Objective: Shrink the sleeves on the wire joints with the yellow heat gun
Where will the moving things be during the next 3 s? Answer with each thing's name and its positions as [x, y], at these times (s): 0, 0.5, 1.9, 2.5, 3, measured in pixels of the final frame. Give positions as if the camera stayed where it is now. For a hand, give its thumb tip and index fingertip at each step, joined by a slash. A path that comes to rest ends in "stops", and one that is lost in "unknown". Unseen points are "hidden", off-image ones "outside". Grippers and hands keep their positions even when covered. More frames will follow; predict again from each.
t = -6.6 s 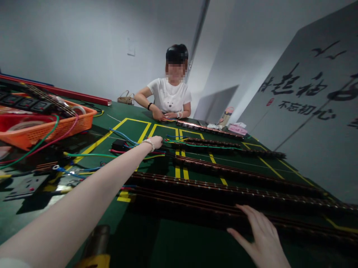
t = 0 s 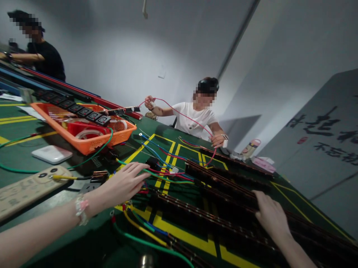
black copper strip with coloured leads: [263, 212] [274, 218] [283, 229] [283, 229] [280, 227]
black copper strip with coloured leads: [266, 201] [273, 205] [276, 212] [251, 190] [223, 185]
left hand: [143, 182]/[154, 175] [136, 194]/[145, 181] [135, 200]/[144, 184] stops
right hand: [264, 211]/[253, 194] [257, 206]/[250, 193] [240, 194]/[232, 186] [230, 184]/[224, 179] [227, 188]/[229, 187]

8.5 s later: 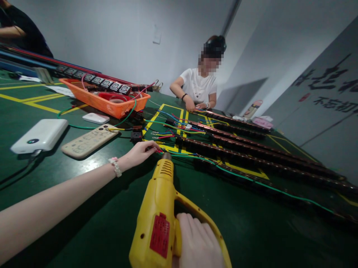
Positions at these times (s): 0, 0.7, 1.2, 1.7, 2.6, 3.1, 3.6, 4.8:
yellow heat gun: [159, 220] [180, 218] [179, 213] [179, 213] [179, 213] hidden hidden [200, 196]
black copper strip with long green wire: [263, 186] [262, 190] [276, 189] [267, 171] [244, 153] [234, 150] [235, 146] [252, 155]
left hand: [158, 149]/[160, 150] [158, 148]/[159, 150] [175, 143]/[177, 145] [201, 159]/[204, 154] [171, 146]/[174, 144] [166, 144]/[165, 146] [165, 142]/[167, 144] [165, 144]/[164, 146]
right hand: [181, 248]/[175, 219] [200, 246]/[194, 220] unknown

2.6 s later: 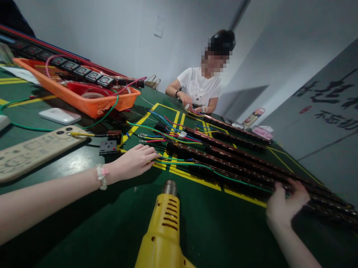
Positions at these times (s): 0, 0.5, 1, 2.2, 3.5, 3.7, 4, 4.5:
yellow heat gun: [163, 238] hidden hidden [188, 227] [173, 229] [158, 229] [162, 232] [208, 229]
black copper strip with long green wire: [252, 186] [240, 183] [242, 179] [264, 191] [266, 197] stops
left hand: [155, 162]/[160, 159] [148, 159]/[147, 161] [148, 158]/[150, 160] [148, 160]/[146, 161] [150, 158]/[144, 162] [149, 157]/[144, 163] [149, 158]/[144, 163] [149, 160]/[144, 165]

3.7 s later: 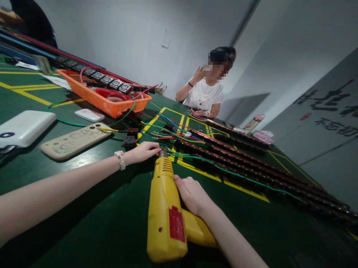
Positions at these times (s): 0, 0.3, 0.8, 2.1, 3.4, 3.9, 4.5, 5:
yellow heat gun: [167, 212] [171, 214] [211, 215] [168, 212] [217, 218] [185, 214] [163, 202] [166, 212]
black copper strip with long green wire: [255, 180] [255, 180] [256, 181] [260, 183] [263, 186] [264, 186] [261, 183] [258, 182]
right hand: [176, 174]/[179, 195] [179, 177]/[181, 198] [218, 186]/[218, 207] [176, 179]/[179, 199] [225, 190]/[228, 211] [194, 181]/[197, 203] [176, 173]/[175, 189] [176, 177]/[177, 196]

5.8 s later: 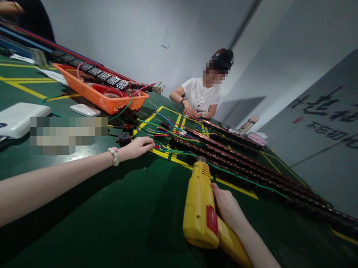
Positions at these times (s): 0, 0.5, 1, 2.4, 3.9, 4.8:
yellow heat gun: [201, 208] [200, 209] [168, 206] [193, 207] [182, 203] [167, 205]
right hand: [211, 182]/[209, 201] [209, 182]/[209, 202] [179, 175]/[183, 197] [205, 184]/[204, 199] [196, 179]/[192, 193] [180, 178]/[179, 192]

